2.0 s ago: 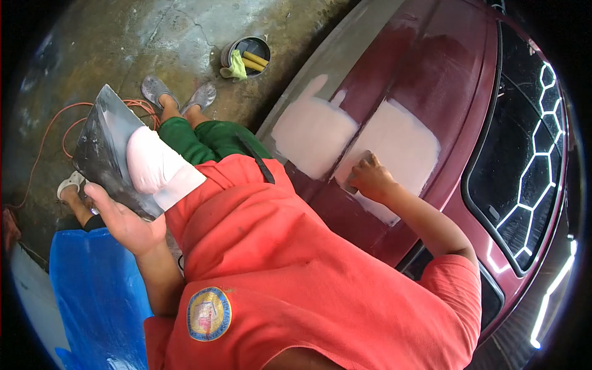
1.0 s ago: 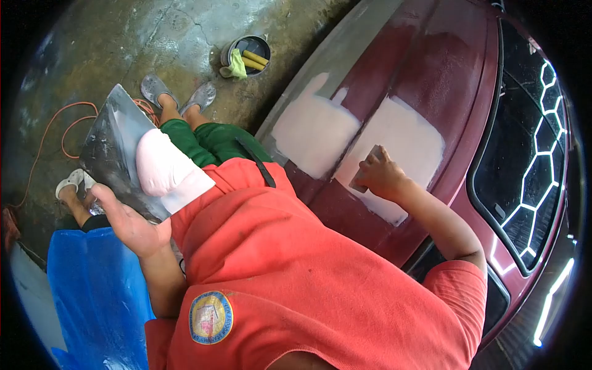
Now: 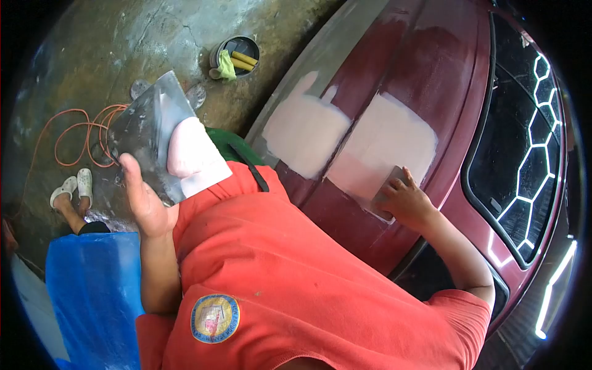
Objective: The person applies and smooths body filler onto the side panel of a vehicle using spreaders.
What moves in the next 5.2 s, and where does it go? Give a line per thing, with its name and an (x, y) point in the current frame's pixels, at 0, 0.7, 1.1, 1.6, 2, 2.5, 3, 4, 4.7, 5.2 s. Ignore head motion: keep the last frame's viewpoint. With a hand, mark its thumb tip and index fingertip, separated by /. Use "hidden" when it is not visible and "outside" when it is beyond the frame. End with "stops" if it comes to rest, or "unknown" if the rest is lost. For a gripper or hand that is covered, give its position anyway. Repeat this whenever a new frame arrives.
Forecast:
large metal spreader with pink filler: (166, 141) (294, 140) (305, 136) (268, 125) (237, 140) (214, 142) (251, 129) (285, 101) (208, 124) (184, 132)
small metal spreader: (388, 192) (399, 195) (366, 173) (378, 164) (358, 152) (352, 145) (400, 189) (359, 154) (374, 135) (362, 131)
left hand: (119, 160)/(144, 125) (277, 117)/(287, 115) (291, 123)/(303, 113) (244, 128)/(259, 109) (214, 156)/(219, 135) (190, 150)/(197, 136) (226, 126)/(232, 110) (275, 113)/(289, 102) (186, 136)/(201, 126) (168, 148)/(169, 126)
right hand: (394, 206)/(380, 205) (401, 210)/(382, 200) (368, 202)/(342, 186) (383, 178)/(363, 175) (362, 164)/(348, 164) (356, 155)/(344, 157) (402, 205)/(390, 205) (352, 177)/(334, 158) (382, 143)/(365, 143) (367, 140)/(355, 141)

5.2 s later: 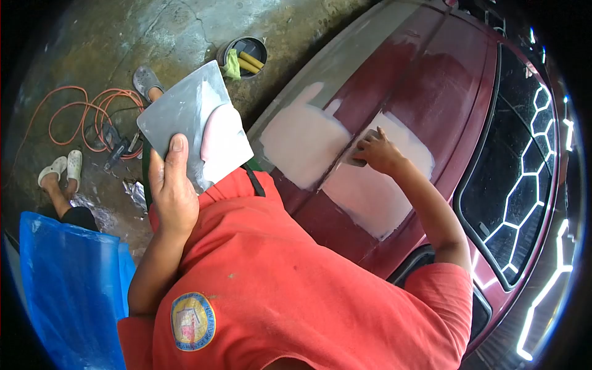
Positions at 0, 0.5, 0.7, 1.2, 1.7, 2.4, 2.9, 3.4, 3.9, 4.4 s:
large metal spreader with pink filler: (195, 127) (205, 120) (196, 124) (242, 116) (313, 94) (355, 20) (248, 34) (200, 71) (227, 53) (218, 58)
small metal spreader: (363, 148) (385, 152) (373, 139) (401, 157) (380, 162) (377, 107) (397, 145) (374, 132) (398, 153) (380, 123)
left hand: (177, 141)/(180, 117) (181, 127)/(186, 108) (173, 137)/(174, 123) (212, 112)/(222, 99) (288, 64)/(298, 65) (333, 24)/(339, 30) (225, 44)/(230, 44) (176, 87)/(160, 81) (206, 78)/(192, 53) (194, 70)/(180, 58)
right hand: (367, 157)/(355, 157) (393, 162)/(377, 163) (378, 146)/(362, 146) (406, 167)/(392, 165) (345, 193)/(383, 142) (356, 142)/(349, 96) (405, 156)/(388, 153) (378, 144)/(366, 144) (401, 163)/(389, 163) (384, 132)/(372, 131)

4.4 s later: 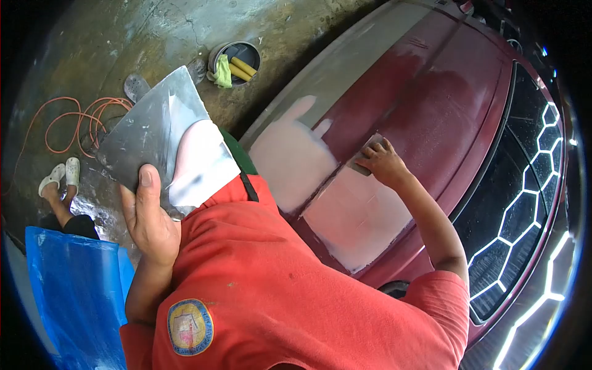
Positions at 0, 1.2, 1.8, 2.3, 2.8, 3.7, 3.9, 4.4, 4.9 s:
large metal spreader with pink filler: (167, 144) (181, 142) (169, 150) (203, 134) (271, 195) hidden hidden hidden (517, 43)
small metal spreader: (367, 154) (381, 154) (376, 141) (409, 191) (371, 282) (250, 369) outside (435, 69) (412, 82)
left hand: (143, 175)/(132, 147) (161, 174)/(156, 150) (155, 181)/(139, 156) (174, 152)/(172, 123) (230, 173)/(254, 141) unknown
right hand: (370, 165)/(358, 162) (385, 162)/(376, 158) (382, 148)/(374, 145) (414, 201)/(405, 201) (332, 284)/(376, 304) outside outside (404, 86)/(456, 58) (408, 71)/(410, 84)

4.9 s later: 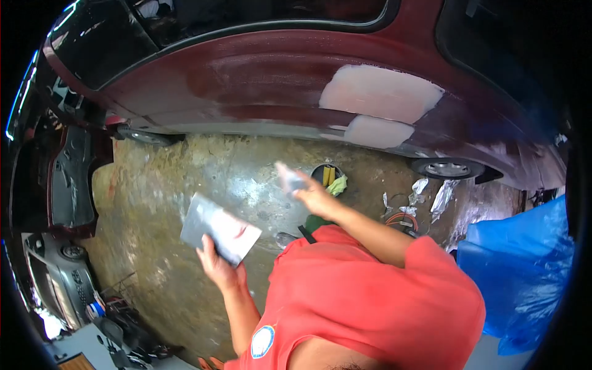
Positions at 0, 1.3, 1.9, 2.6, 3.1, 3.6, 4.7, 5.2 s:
large metal spreader with pink filler: (219, 230) (358, 95) (403, 75) (377, 62) (386, 88) (395, 163) (363, 177) (318, 54)
small metal spreader: (290, 179) (401, 139) (406, 134) (417, 116) (427, 133) (396, 199) (372, 244) (327, 150)
left hand: (201, 238)/(202, 227) (363, 89)/(337, 61) (413, 64)/(395, 43) (379, 50)/(369, 39) (376, 76)/(381, 74) (397, 149)/(400, 155) (358, 164)/(367, 158) (303, 52)/(313, 39)
right hand: (294, 195)/(290, 173) (407, 139)/(405, 136) (409, 134)/(412, 131) (420, 111)/(425, 116) (423, 130)/(438, 136) (382, 217)/(398, 184) (361, 255)/(374, 234) (318, 165)/(334, 144)

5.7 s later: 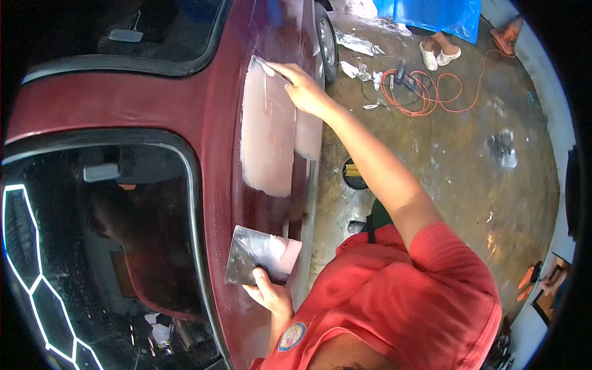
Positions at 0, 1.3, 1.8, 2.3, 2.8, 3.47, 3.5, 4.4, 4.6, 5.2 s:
large metal spreader with pink filler: (262, 256) (296, 225) (293, 209) (262, 255) (267, 266) (323, 216) (326, 216) (294, 231) (291, 234) (283, 247)
small metal spreader: (275, 71) (321, 266) (336, 223) (288, 103) (284, 210) (398, 197) (396, 194) (292, 75) (289, 81) (300, 208)
left hand: (255, 270)/(238, 259) (283, 227)/(289, 212) (294, 225)/(286, 203) (253, 271)/(237, 257) (259, 277)/(248, 268) (311, 222)/(315, 205) (314, 223)/(318, 205) (288, 238)/(280, 232) (285, 243)/(277, 236) (273, 257)/(266, 249)
right hand: (291, 85)/(269, 66) (328, 279)/(298, 280) (354, 235)/(321, 237) (301, 119)/(284, 98) (299, 216)/(278, 202) (406, 211)/(381, 199) (409, 208)/(384, 195) (304, 86)/(289, 70) (302, 94)/(286, 76) (309, 218)/(293, 202)

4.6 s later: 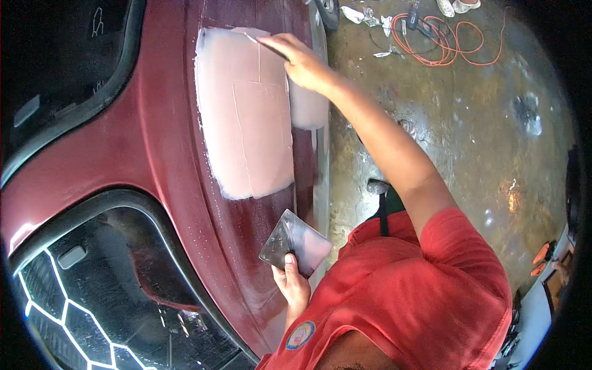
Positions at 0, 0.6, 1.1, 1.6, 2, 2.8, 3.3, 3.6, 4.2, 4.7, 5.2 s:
large metal spreader with pink filler: (294, 243) (287, 256) (341, 246) (316, 237) (329, 199) (319, 232) (308, 236) (312, 233) (320, 228) (319, 230) (313, 256)
small metal spreader: (267, 46) (303, 211) (405, 234) (426, 178) (380, 195) (292, 52) (277, 41) (286, 66) (285, 64) (275, 39) (279, 116)
left hand: (287, 257)/(279, 245) (276, 271)/(269, 258) (321, 246)/(326, 227) (306, 254)/(306, 227) (324, 214)/(325, 184) (313, 244)/(309, 231) (302, 246)/(297, 234) (305, 243)/(302, 232) (312, 238)/(309, 227) (313, 240)/(306, 230) (306, 265)/(304, 255)
right hand: (289, 60)/(261, 42) (316, 219)/(292, 209) (422, 241)/(390, 243) (442, 192)/(425, 173) (402, 209)/(370, 208) (311, 66)/(294, 47) (295, 57)/(274, 36) (307, 80)/(284, 61) (303, 78)/(284, 57) (299, 52)/(272, 33) (296, 131)/(277, 106)

